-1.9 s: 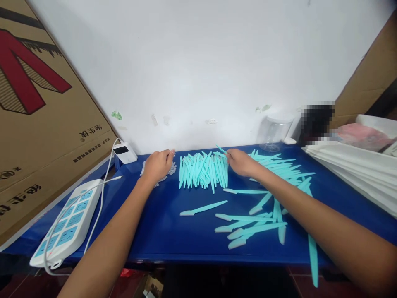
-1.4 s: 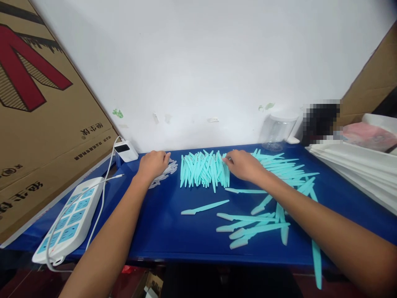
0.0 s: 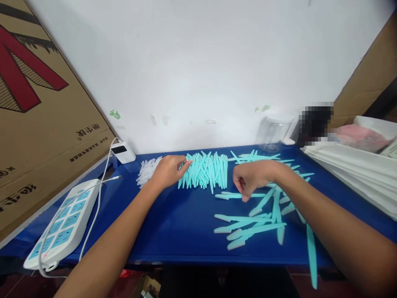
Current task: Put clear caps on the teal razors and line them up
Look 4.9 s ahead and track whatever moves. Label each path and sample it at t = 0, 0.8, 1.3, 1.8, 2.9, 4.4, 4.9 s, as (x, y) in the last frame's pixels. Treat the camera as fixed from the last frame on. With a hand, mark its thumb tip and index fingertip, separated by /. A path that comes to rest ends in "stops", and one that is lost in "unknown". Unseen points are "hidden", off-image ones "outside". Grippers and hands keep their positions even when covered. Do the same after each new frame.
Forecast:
teal razor: (234, 196) (222, 187) (216, 165) (215, 158) (208, 168) hidden hidden
teal razor: (243, 195) (228, 187) (217, 165) (219, 149) (209, 169) hidden hidden
left hand: (191, 161)/(182, 170) (198, 164)/(194, 177) (202, 167)/(194, 175) (200, 165)/(192, 172) (201, 164)/(193, 173) (169, 157)/(161, 159) (173, 156)/(166, 160)
right hand: (245, 201)/(247, 196) (223, 192)/(228, 188) (215, 171)/(218, 170) (225, 150)/(221, 152) (210, 170)/(214, 174) (238, 162)/(241, 154) (239, 160)/(247, 161)

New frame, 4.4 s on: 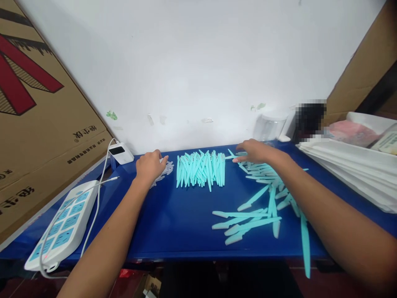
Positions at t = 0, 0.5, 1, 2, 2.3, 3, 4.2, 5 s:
teal razors: (236, 156) (234, 154) (229, 148) (197, 157) (196, 157) (205, 167) (201, 162) (200, 165)
left hand: (167, 157)/(159, 159) (171, 157)/(164, 160) (190, 159)/(188, 154) (196, 155)/(196, 160) (193, 153)/(194, 153) (201, 162)/(199, 161) (197, 158)/(196, 160) (195, 155)/(193, 165)
right hand: (235, 160)/(238, 153) (236, 158)/(243, 159) (218, 138)/(229, 147) (204, 156)/(209, 166) (203, 157)/(209, 166) (201, 162)/(210, 171) (202, 159)/(209, 173) (202, 164)/(209, 176)

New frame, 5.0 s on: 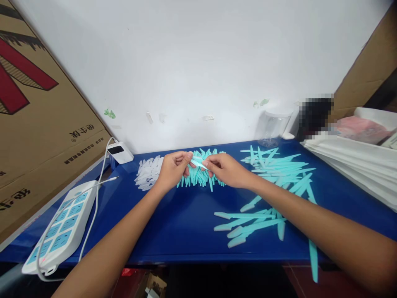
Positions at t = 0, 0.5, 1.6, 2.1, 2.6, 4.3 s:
teal razors: hidden hidden hidden hidden (249, 156) (224, 159)
left hand: (195, 154)/(194, 165) (195, 157)/(185, 171) (163, 156)/(157, 162) (170, 157)/(164, 156) (173, 158)/(167, 160) unknown
right hand: (203, 164)/(210, 176) (202, 166)/(207, 177) (235, 148)/(240, 152) (265, 156)/(253, 148) (256, 158)/(256, 156) (218, 163)/(227, 168)

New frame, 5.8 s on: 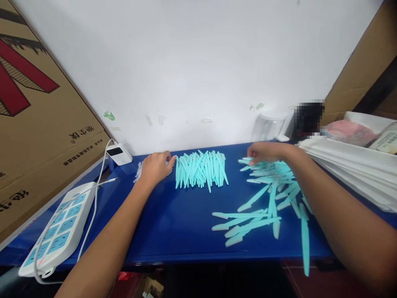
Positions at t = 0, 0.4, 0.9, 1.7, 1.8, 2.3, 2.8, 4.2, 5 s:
teal razors: (249, 160) (235, 150) (213, 170) (207, 163) (205, 161) (223, 151) (224, 168) hidden hidden
left hand: (176, 158)/(169, 163) (178, 156)/(172, 162) (209, 175)/(207, 175) (199, 162)/(190, 175) (189, 156)/(181, 170) (172, 153)/(167, 162) (171, 153)/(166, 160) (170, 160)/(162, 164) (178, 158)/(172, 164)
right hand: (249, 166)/(251, 161) (233, 155)/(239, 153) (212, 173)/(224, 171) (209, 166)/(217, 171) (213, 162)/(224, 167) (225, 149)/(229, 158) (219, 158)/(226, 166) (247, 167)/(244, 163) (238, 148)/(243, 151)

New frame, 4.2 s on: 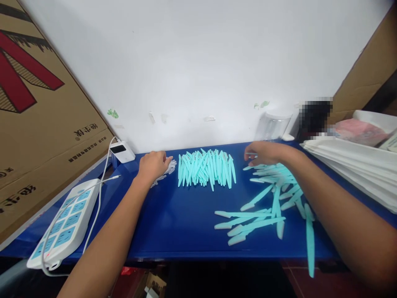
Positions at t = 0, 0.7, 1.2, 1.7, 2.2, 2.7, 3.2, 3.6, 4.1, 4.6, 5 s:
teal razors: hidden (244, 145) (265, 146) (242, 146) (217, 167) (207, 164) (205, 156) (210, 158) (204, 159) (225, 138) (233, 161)
left hand: (172, 158)/(164, 162) (180, 156)/(174, 162) (180, 156)/(174, 162) (186, 156)/(180, 162) (206, 167)/(197, 175) (196, 155)/(188, 171) (182, 148)/(175, 163) (196, 157)/(188, 172) (193, 154)/(186, 170) (155, 135)/(156, 153) (178, 151)/(176, 161)
right hand: (250, 166)/(247, 162) (241, 147)/(246, 150) (272, 158)/(268, 156) (236, 151)/(242, 152) (211, 179)/(221, 179) (210, 166)/(219, 176) (219, 157)/(232, 167) (212, 151)/(218, 161) (206, 159)/(219, 170) (228, 141)/(231, 152) (229, 160)/(237, 176)

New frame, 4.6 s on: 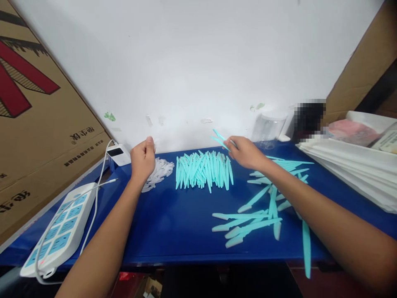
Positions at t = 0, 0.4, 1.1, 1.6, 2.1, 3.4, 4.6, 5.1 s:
teal razors: (222, 140) (231, 163) hidden hidden hidden hidden hidden hidden
teal razors: hidden hidden hidden (254, 150) (240, 147) (204, 156) (208, 161) (210, 174)
clear plastic cap: hidden hidden hidden hidden hidden (190, 159) (193, 162) (197, 166)
left hand: (152, 138)/(154, 155) (176, 153)/(174, 164) (164, 159)/(157, 165) (173, 158)/(166, 160) (182, 158)/(179, 160) (192, 155)/(193, 166) (194, 161)/(191, 169) (197, 164)/(191, 174)
right hand: (225, 143)/(228, 154) (227, 162)/(235, 177) (237, 155)/(237, 160) (252, 152)/(256, 152) (242, 152)/(246, 152) (209, 156)/(210, 155) (207, 167)/(214, 167) (204, 174)/(214, 179)

